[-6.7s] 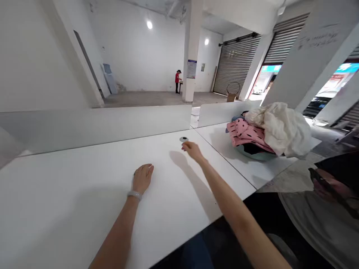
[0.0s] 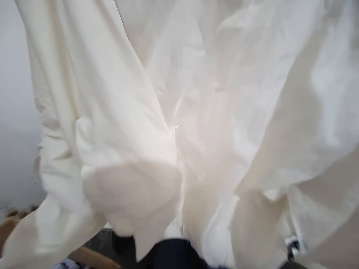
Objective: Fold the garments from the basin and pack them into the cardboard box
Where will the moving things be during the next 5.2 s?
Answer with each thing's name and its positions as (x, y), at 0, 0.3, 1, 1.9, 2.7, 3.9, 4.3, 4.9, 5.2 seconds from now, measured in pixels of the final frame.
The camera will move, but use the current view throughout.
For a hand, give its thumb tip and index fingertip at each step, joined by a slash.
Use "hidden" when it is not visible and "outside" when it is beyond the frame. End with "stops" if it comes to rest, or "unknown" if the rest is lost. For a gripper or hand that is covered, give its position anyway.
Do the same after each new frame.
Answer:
cream zip-up jacket with round badge: hidden hidden (210, 147) (220, 158) (221, 145) (191, 98) (205, 138) (213, 147) (210, 147)

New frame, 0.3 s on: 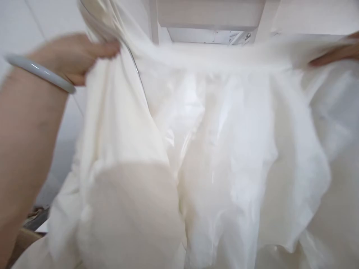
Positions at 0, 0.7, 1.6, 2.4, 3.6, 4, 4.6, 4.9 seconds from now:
cream zip-up jacket with round badge: hidden (211, 180) (219, 195) (220, 181) (192, 152) (204, 174) (212, 182) (210, 182)

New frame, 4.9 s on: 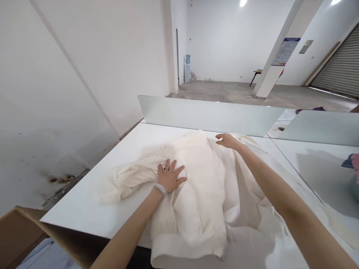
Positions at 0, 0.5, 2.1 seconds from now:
cream zip-up jacket with round badge: (213, 194) (222, 196) (217, 193)
left hand: (184, 178)/(183, 167) (218, 261)/(230, 254) (204, 209)/(202, 191)
right hand: (218, 143)/(215, 139) (241, 268)/(232, 252) (223, 211)/(219, 208)

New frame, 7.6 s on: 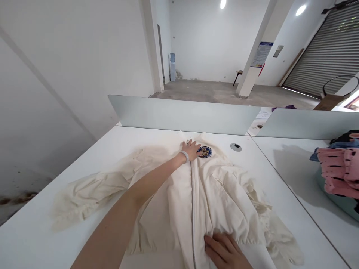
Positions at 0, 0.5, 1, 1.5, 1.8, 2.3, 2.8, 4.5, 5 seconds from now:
cream zip-up jacket with round badge: (194, 198) (189, 213) (191, 217) (194, 207) (196, 199) (196, 199) (196, 199) (193, 174) (191, 174)
left hand: (202, 152)/(201, 145) (188, 179)/(188, 168) (201, 203)/(201, 186) (201, 186)/(199, 177) (179, 159)/(176, 150) (165, 167)/(162, 156) (166, 155)/(164, 146) (206, 142)/(203, 137) (200, 131)/(197, 130)
right hand: (212, 264)/(204, 250) (269, 226)/(269, 212) (319, 188)/(309, 185) (296, 181)/(291, 183) (256, 171)/(253, 166) (204, 194)/(204, 174) (250, 159)/(247, 155) unknown

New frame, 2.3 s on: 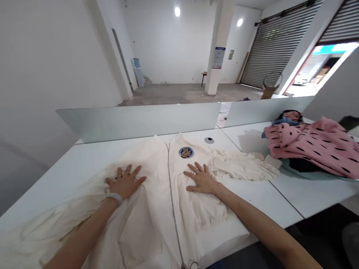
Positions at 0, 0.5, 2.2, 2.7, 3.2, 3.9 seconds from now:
cream zip-up jacket with round badge: (173, 194) (173, 194) (171, 174) (169, 175) (170, 173) (170, 169)
left hand: (144, 175)/(139, 166) (142, 163)/(139, 155) (182, 142)/(179, 138) (174, 133)/(172, 132) stops
right hand: (186, 190)/(184, 172) (219, 148)/(216, 145) unknown

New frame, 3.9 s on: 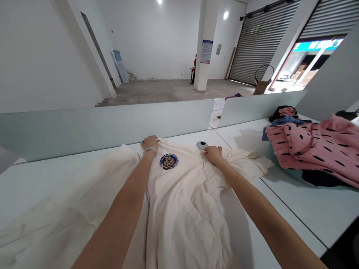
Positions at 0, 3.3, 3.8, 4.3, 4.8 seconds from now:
cream zip-up jacket with round badge: (150, 203) (155, 212) (146, 227) (127, 257) outside
left hand: (159, 139)/(158, 139) (151, 151)/(149, 151) (145, 152)/(145, 148) (114, 167)/(118, 163) (90, 186)/(98, 187)
right hand: (208, 153)/(207, 154) (258, 161)/(258, 161) unknown

